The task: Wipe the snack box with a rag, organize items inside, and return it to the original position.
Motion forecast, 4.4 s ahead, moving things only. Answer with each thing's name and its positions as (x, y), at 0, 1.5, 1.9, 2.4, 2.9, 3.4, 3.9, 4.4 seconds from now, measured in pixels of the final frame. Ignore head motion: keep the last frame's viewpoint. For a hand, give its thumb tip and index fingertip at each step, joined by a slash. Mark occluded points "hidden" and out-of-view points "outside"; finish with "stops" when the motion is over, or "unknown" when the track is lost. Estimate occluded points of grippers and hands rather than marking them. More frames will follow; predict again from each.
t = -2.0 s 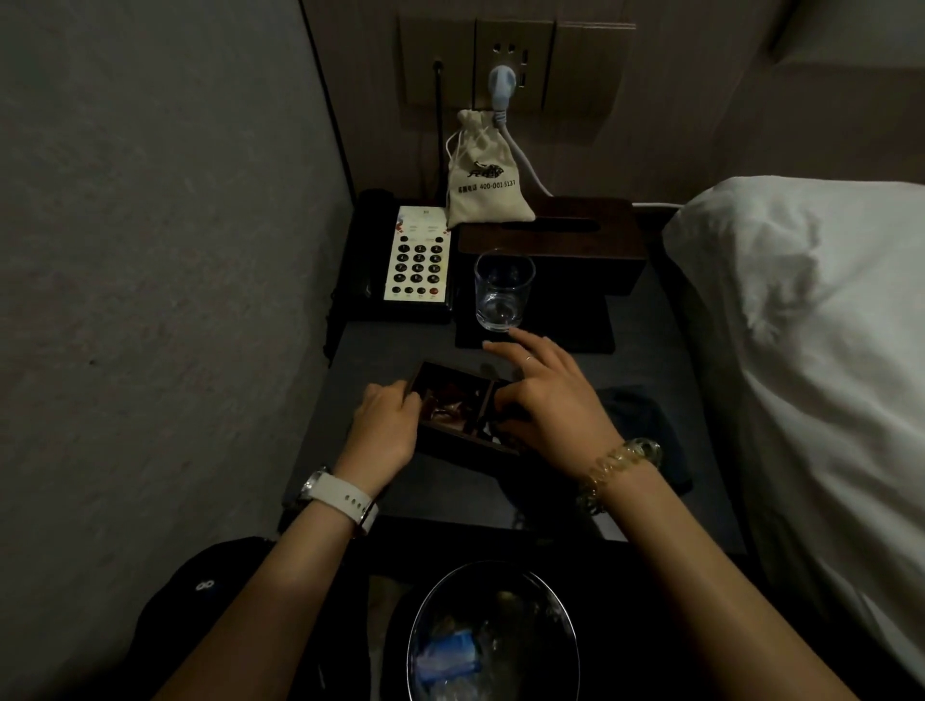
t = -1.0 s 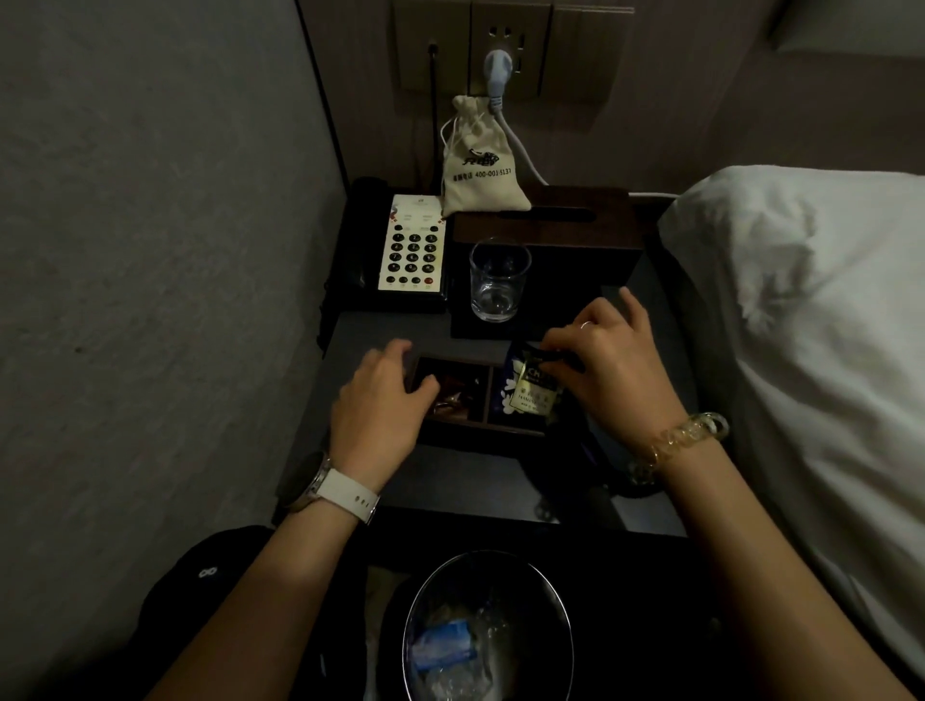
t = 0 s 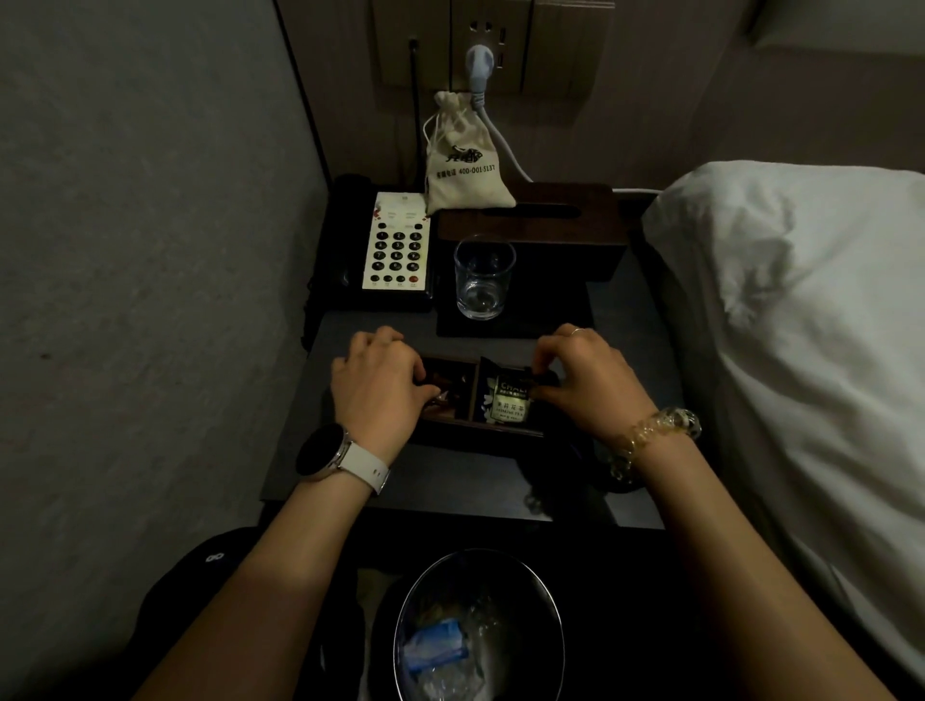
dark wooden snack box: (474, 403) (474, 403) (474, 403) (474, 403) (474, 403) (474, 403) (471, 404) (563, 347)
brown floral tea packet: (441, 396) (457, 335) (442, 352) (438, 358) (438, 377) (436, 386) (546, 266) (546, 266)
left hand: (437, 384)/(424, 372) (425, 339)/(426, 334) (416, 348)/(415, 340) (408, 352)/(406, 354) (409, 371)/(403, 367) (413, 360)/(407, 359) (402, 344)/(395, 359) (445, 309)/(474, 312)
right hand: (531, 383)/(534, 368) (467, 340)/(476, 335) (463, 349)/(464, 339) (459, 351)/(460, 320) (457, 368)/(459, 341) (457, 364)/(454, 338) (510, 459)/(508, 318) (601, 381)/(614, 264)

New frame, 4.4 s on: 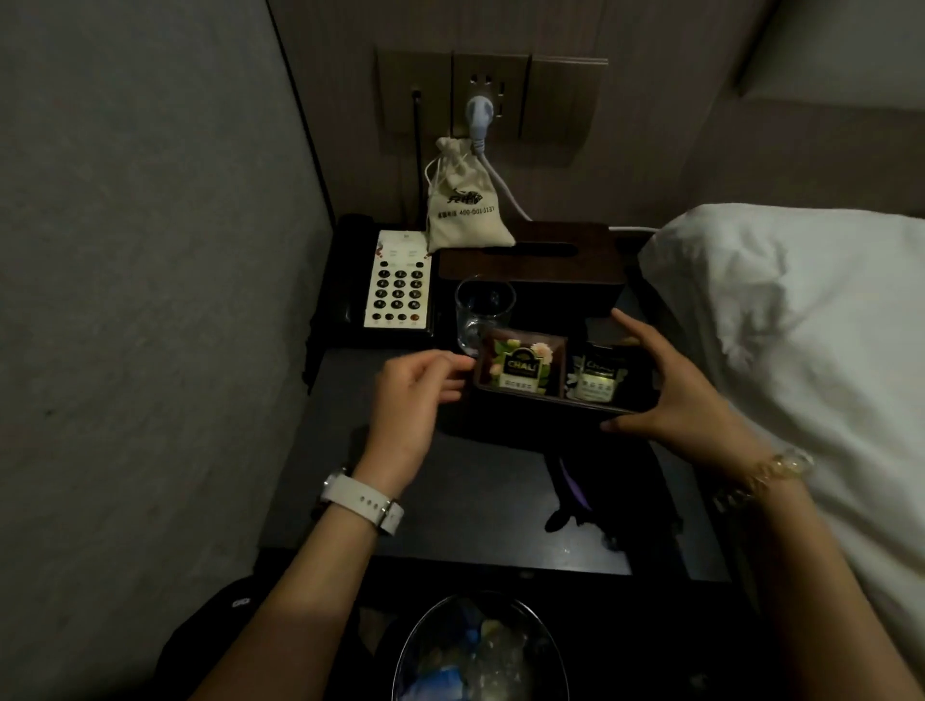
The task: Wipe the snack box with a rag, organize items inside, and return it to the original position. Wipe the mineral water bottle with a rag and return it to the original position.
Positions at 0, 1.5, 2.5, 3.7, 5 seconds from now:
dark wooden snack box: (562, 390) (575, 324) stops
water bottle with green cap: hidden hidden hidden outside (514, 355)
left hand: (446, 356)/(473, 360) (544, 357)/(509, 323) (538, 415)/(542, 403) outside (486, 408)/(474, 388)
right hand: (601, 427)/(612, 310) (610, 360)/(646, 316) (608, 394)/(613, 387) outside (575, 325)/(577, 293)

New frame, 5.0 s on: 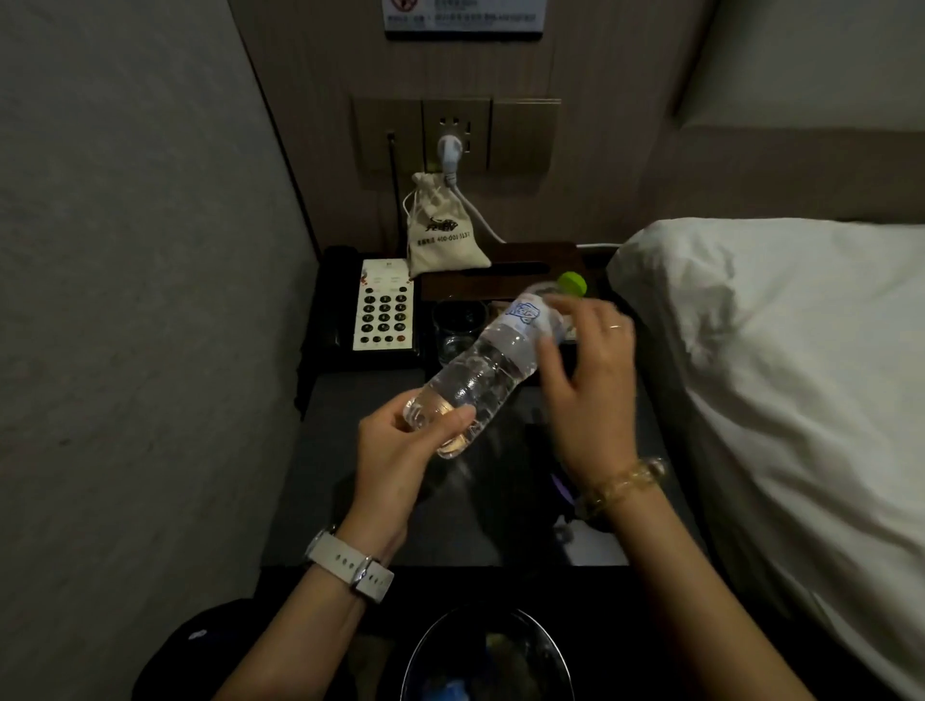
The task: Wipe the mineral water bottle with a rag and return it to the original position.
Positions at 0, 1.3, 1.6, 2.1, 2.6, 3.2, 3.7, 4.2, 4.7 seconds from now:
water bottle with green cap: (494, 361) (522, 355) (555, 363) (544, 356) (529, 349) (470, 400) (403, 392) (379, 368) (388, 383)
dark gray and purple rag: (567, 477) (578, 371) (607, 358) (581, 372) (538, 410) (510, 471) (456, 494) (474, 489) (507, 463)
left hand: (472, 411)/(460, 394) (497, 429)/(470, 374) (511, 412)/(523, 423) (482, 390)/(561, 445) (533, 423)/(489, 408) (449, 372)/(467, 375) (414, 370)/(396, 345) (404, 361)/(355, 318) (386, 358)/(375, 340)
right hand: (547, 330)/(547, 302) (640, 302)/(580, 295) (625, 303)/(573, 296) (582, 317)/(525, 315) (519, 354)/(496, 345) (464, 411)/(441, 404) (435, 423)/(411, 437) (448, 432)/(434, 451) (478, 410)/(480, 414)

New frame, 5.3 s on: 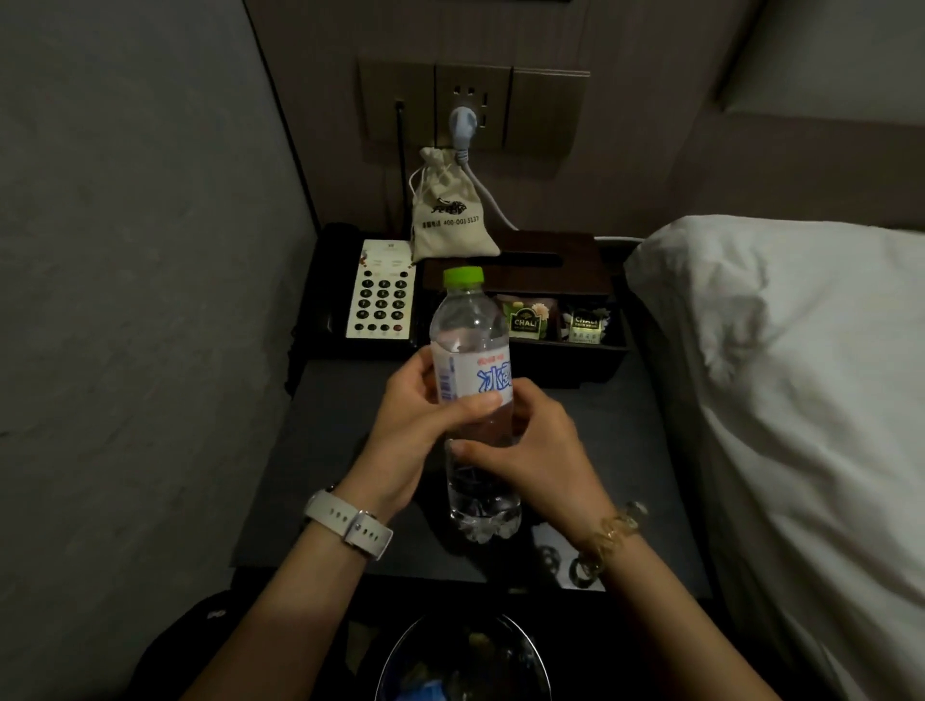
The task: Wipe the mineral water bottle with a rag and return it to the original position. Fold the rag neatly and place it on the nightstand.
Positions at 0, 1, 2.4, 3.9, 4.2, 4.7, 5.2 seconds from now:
water bottle with green cap: (476, 402) (679, 313) (638, 225) stops
dark gray and purple rag: (513, 499) (513, 499) (513, 499) (490, 452) (484, 455) (453, 442) (477, 438)
left hand: (498, 404)/(474, 349) (517, 472)/(523, 436) (515, 472)/(521, 434) (463, 436)/(442, 408) (455, 426)/(464, 412) (444, 388)/(456, 391) (392, 385)/(404, 390)
right hand: (448, 447)/(475, 395) (633, 336)/(691, 320) (601, 250)/(666, 228) (492, 454)/(509, 411) (504, 407)/(502, 406) (426, 431)/(454, 410) (542, 391)/(547, 401)

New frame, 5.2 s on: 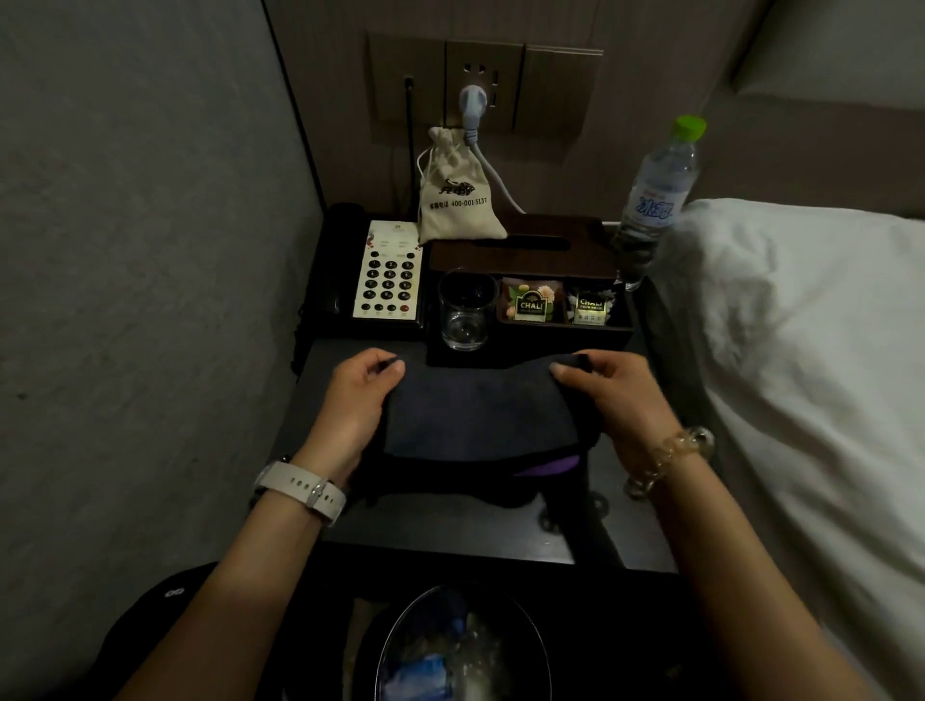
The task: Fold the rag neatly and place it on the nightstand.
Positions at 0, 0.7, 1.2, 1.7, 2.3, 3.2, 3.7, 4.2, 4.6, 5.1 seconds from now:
dark gray and purple rag: (484, 416) (471, 452) (474, 434) (465, 455) (469, 458) (462, 462) (441, 457) (391, 464) (384, 463) (407, 464)
left hand: (401, 362)/(413, 367) (415, 444)/(402, 396) (379, 393)/(375, 396) (391, 430)/(383, 391) (380, 475)/(390, 464) (399, 484)/(412, 464) (396, 412)/(415, 422) (369, 420)/(384, 429) (356, 425)/(357, 424) (386, 491)/(391, 440)
right hand: (550, 371)/(554, 381) (549, 443)/(559, 396) (557, 401)/(568, 398) (548, 414)/(556, 380) (555, 447)/(574, 440) (538, 448)/(554, 422) (488, 397)/(498, 385) (372, 427)/(390, 400) (388, 395)/(394, 395) (438, 482)/(426, 448)

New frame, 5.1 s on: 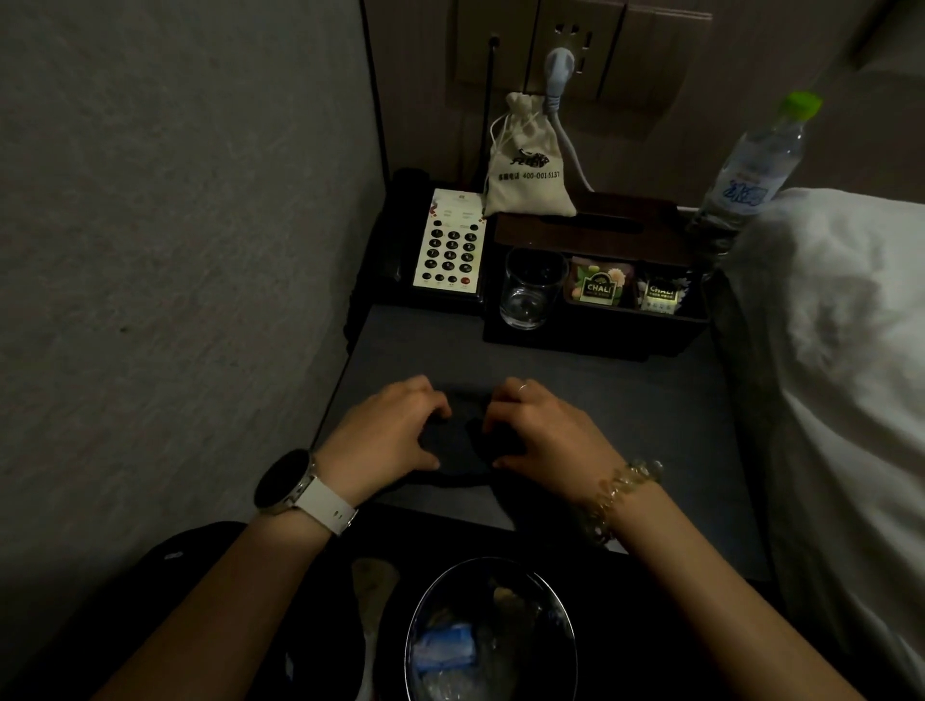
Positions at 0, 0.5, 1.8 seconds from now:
dark gray and purple rag: (462, 437) (462, 431) (418, 342)
left hand: (440, 461)/(447, 411) (421, 384)/(422, 373) (388, 369)/(392, 321)
right hand: (494, 457)/(483, 422) (501, 440)/(492, 386) (435, 376)/(426, 333)

